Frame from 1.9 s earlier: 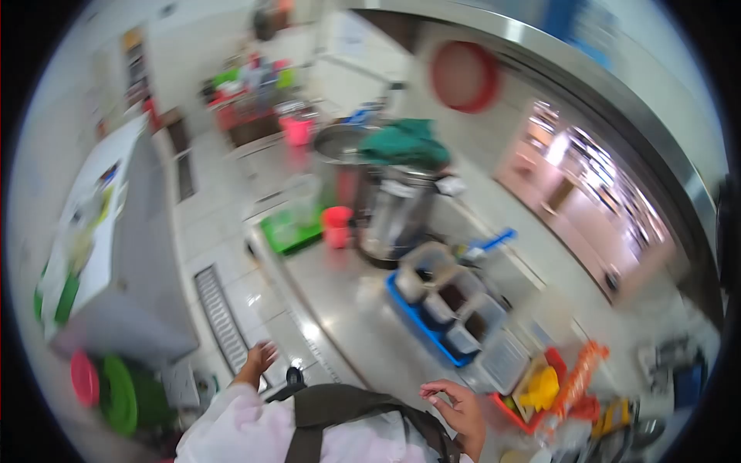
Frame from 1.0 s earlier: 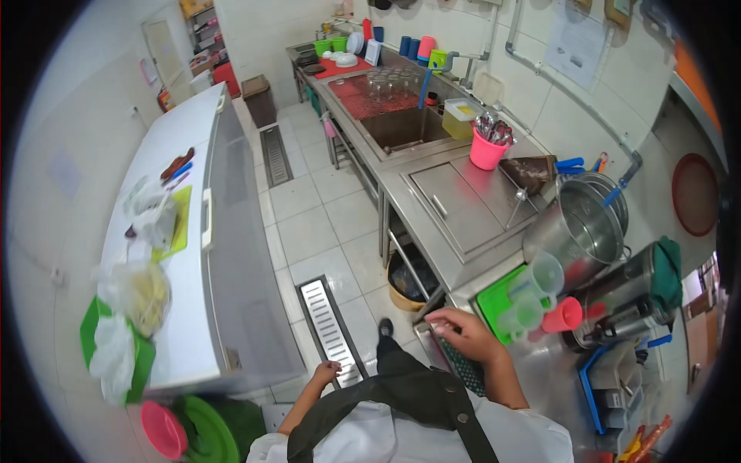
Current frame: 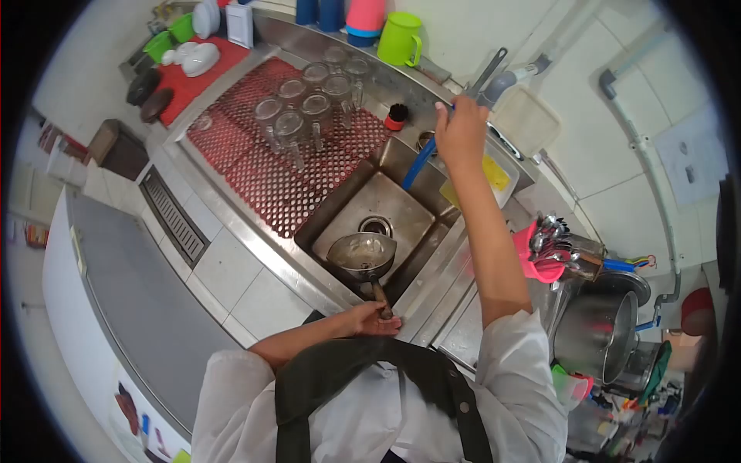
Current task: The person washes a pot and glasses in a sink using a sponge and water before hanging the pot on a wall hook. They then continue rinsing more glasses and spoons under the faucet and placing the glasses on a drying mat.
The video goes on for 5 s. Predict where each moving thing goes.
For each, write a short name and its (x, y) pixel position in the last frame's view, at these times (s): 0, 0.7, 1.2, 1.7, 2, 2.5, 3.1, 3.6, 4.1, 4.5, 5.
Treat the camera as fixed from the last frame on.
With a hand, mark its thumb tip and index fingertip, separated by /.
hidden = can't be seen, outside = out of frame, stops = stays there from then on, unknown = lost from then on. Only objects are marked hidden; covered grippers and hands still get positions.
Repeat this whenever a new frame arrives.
metal saucepan with wooden handle: (361, 256) (393, 204) (391, 204) (394, 190) (392, 182) (399, 183) (396, 205) (415, 193) (376, 217) (354, 210) (351, 190)
yellow sponge: (496, 175) (496, 175) (496, 175) (496, 175) (496, 175) (496, 175) (496, 175) (496, 175) (498, 166) (501, 157) (397, 224)
blue faucet hose: (418, 164) (418, 164) (418, 164) (432, 162) (427, 163) (427, 162) (436, 159) (427, 159) stops
left hand: (386, 299)/(393, 313) (369, 266)/(367, 268) (369, 260)/(364, 260) (361, 261)/(358, 255) (370, 250)/(366, 245) (370, 242)/(369, 238) (355, 234)/(355, 229) (398, 205)/(398, 210) (338, 255)/(343, 244) (300, 254)/(306, 241) (300, 264)/(300, 251)
right hand: (442, 111)/(455, 103) (442, 110)/(450, 117) (422, 171)/(436, 165) (397, 169)/(407, 176) (390, 176)/(402, 183) (392, 178)/(404, 183) (406, 171)/(418, 175) (446, 176)/(449, 171) (481, 173)/(478, 173) (496, 153)/(501, 152) (399, 223)/(398, 210)

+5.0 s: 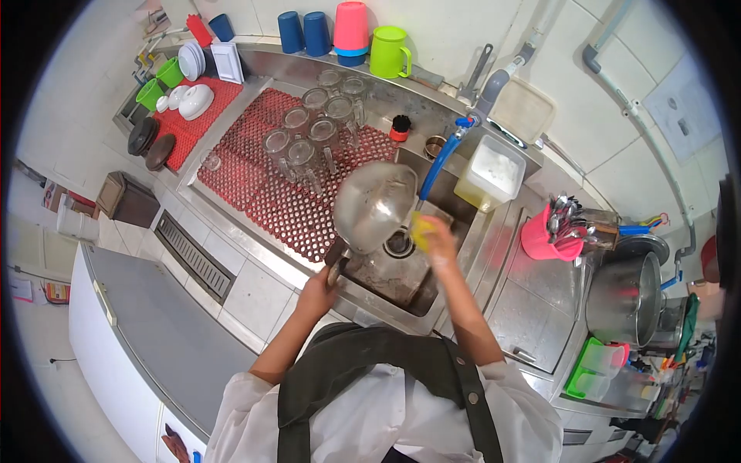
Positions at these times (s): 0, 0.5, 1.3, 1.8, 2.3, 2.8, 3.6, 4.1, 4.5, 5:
metal saucepan with wooden handle: (375, 207) (376, 225) (370, 218) (392, 218) (406, 235) (396, 217) (424, 226) (404, 226) (409, 231) (403, 216)
yellow sponge: (421, 231) (359, 209) hidden hidden (488, 151) (496, 162) stops
left hand: (337, 284)/(335, 272) (357, 303)/(355, 291) (333, 297)/(331, 288) (354, 291)/(354, 279) (385, 266)/(379, 267) (396, 244)/(392, 241) (430, 223)/(429, 227) (378, 253)/(377, 248) (361, 250)/(365, 242) (359, 241)/(362, 232)
right hand: (424, 231)/(421, 218) (355, 197)/(348, 196) (378, 208)/(372, 200) (374, 200)/(366, 204) (481, 149)/(488, 139) (417, 192)/(414, 201) (438, 195)/(434, 201) (417, 203)/(412, 202) (412, 201)/(408, 205) (403, 213)/(404, 217)

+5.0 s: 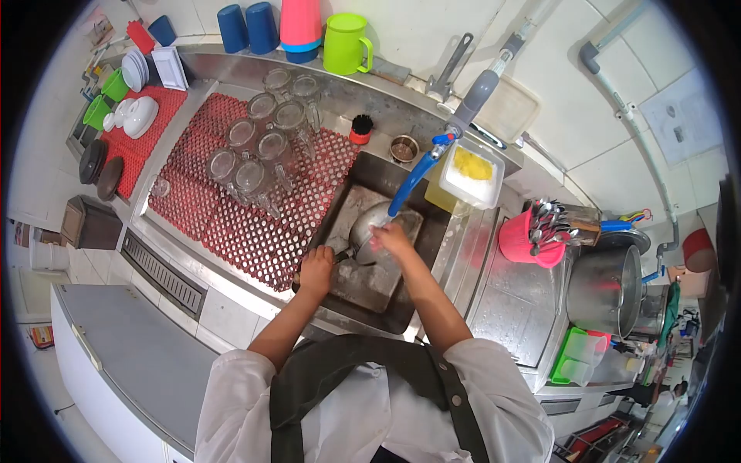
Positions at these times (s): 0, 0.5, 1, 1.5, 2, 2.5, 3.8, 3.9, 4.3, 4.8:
metal saucepan with wooden handle: (370, 231) (365, 264) (366, 277) (347, 330) (294, 319) outside hidden hidden hidden hidden
left hand: (326, 264)/(328, 254) (315, 281)/(316, 275) (299, 288)/(297, 289) (270, 324)/(263, 324) (189, 247)/(186, 251) (94, 103)/(64, 105) (113, 150)/(95, 141) (112, 150)/(95, 142) (114, 156)/(99, 147) (177, 210)/(176, 197)
right hand: (371, 228)/(372, 233) (381, 213)/(377, 214) (424, 156)/(439, 145) (428, 131)/(442, 128) (360, 215)/(338, 227) unknown

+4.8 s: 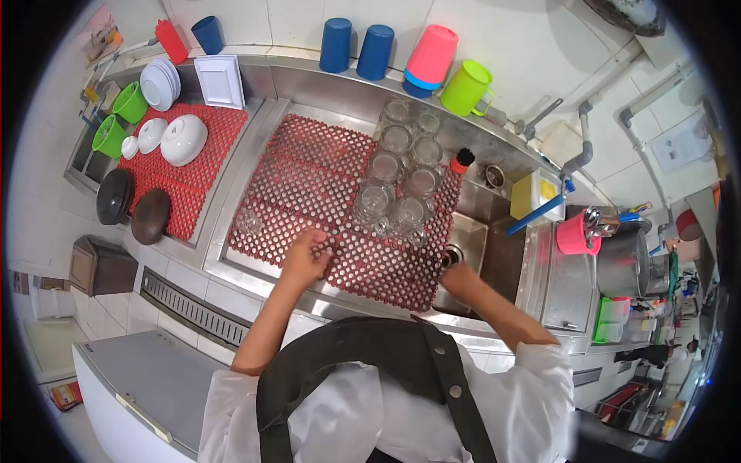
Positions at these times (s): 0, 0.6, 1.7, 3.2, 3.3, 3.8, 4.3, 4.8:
yellow sponge: (546, 189) (546, 189) (518, 250) (545, 205) (553, 197) stops
small clear glass: (249, 222) (247, 217) (495, 265) (484, 251) (490, 247) (494, 244) (500, 237) (502, 239)
left hand: (328, 254)/(323, 239) (262, 221)/(243, 210) (504, 277)/(503, 259) (497, 255)/(490, 247) (503, 247)/(494, 244) (505, 253)/(493, 236) (509, 248)/(501, 230) (512, 248)/(506, 234)
right hand: (441, 288)/(437, 286) (491, 268)/(492, 261) (531, 255)/(527, 245) (555, 221)/(562, 204) (566, 206)/(569, 192) (558, 171)/(563, 176) (566, 171)/(564, 180) (564, 179)/(562, 180)

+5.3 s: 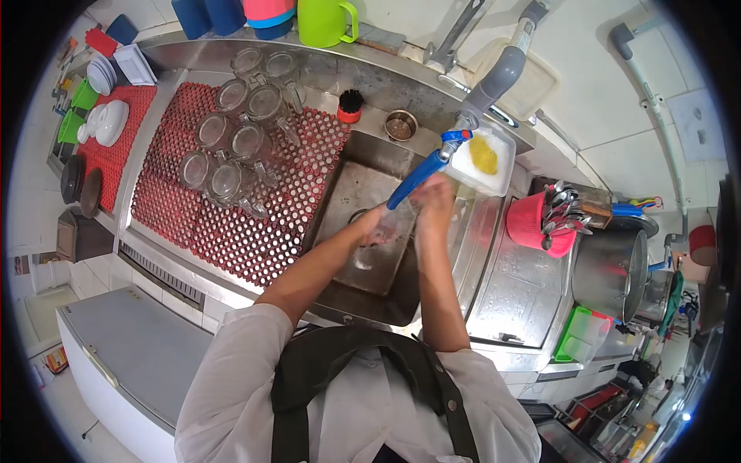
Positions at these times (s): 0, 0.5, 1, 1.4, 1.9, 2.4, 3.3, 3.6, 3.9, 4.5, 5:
small clear glass: (380, 231) (363, 235) (374, 223) (379, 215) (385, 231) (397, 175) (421, 44) (418, 42) (418, 42) hidden hidden
blue and red tap handle: (456, 135) (456, 135) (456, 135) (456, 135) (456, 135) (456, 135) (456, 135) (456, 135) (456, 135) (459, 140) (176, 262)
left hand: (394, 203)/(399, 219) (368, 233)/(366, 233) (380, 233)/(369, 211) (387, 225)/(377, 205) (390, 230)/(387, 224) (363, 242)/(342, 206) (427, 55)/(424, 18) (358, 174)/(348, 150) (254, 301)/(249, 291) (144, 339)/(142, 337) (101, 331)/(98, 329)
right hand: (431, 183)/(426, 179) (376, 194)/(375, 203) (374, 232)/(372, 222) (381, 218)/(387, 211) (389, 235)/(386, 223) (396, 242)/(398, 223) (413, 249)/(413, 236) (384, 208)/(374, 211) (381, 226)/(375, 229) (458, 128)/(478, 127) (166, 194)/(162, 174)

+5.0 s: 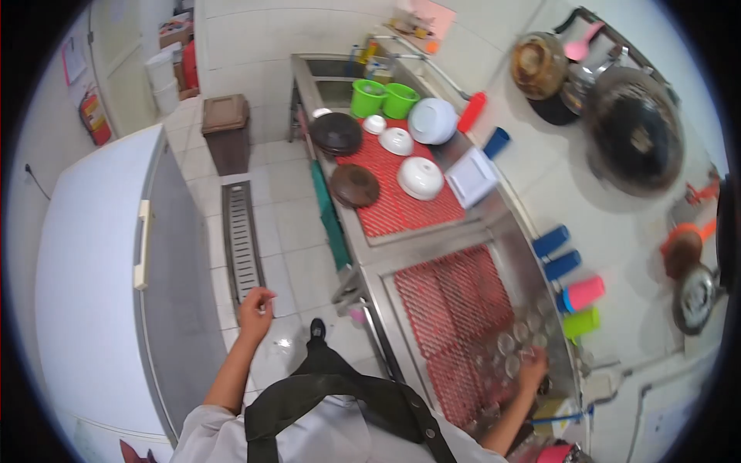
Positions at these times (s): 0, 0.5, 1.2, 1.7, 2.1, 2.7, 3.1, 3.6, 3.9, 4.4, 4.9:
glass mug with brown tea dregs: hidden hidden (413, 30) (413, 30) (413, 30) (413, 30) (414, 32) (409, 26) (387, 19) (328, 39) (323, 57)
glass mug with orange juice dregs: hidden hidden hidden hidden (415, 25) (415, 25) (417, 26) (412, 22) (393, 11) (343, 33) (334, 50)
long metal spoon: hidden hidden hidden hidden hidden (412, 21) (421, 30) (418, 24) (393, 16) (334, 28) (333, 19)
long metal spoon: hidden hidden hidden hidden hidden (419, 15) (426, 21) (421, 17) (397, 6) (342, 19) (334, 12)
left hand: (269, 300)/(271, 296) (219, 272)/(214, 276) (220, 126)/(217, 128) (286, 61)/(287, 62) (333, 48)/(335, 48) (351, 26)/(351, 26) (349, 31)/(349, 31) (350, 30)/(350, 29) (351, 11)/(356, 10) (346, 22)/(349, 25) (336, 9)/(335, 12)
right hand: (529, 360)/(537, 351) (327, 159)/(325, 156) (315, 65)/(322, 64) (353, 91)/(353, 93) (347, 68)/(348, 70) (414, 23)/(421, 21) (423, 30)/(425, 30) (420, 26)/(419, 26) (396, 17)/(396, 17) (337, 36)/(336, 36) (334, 52)/(334, 54)

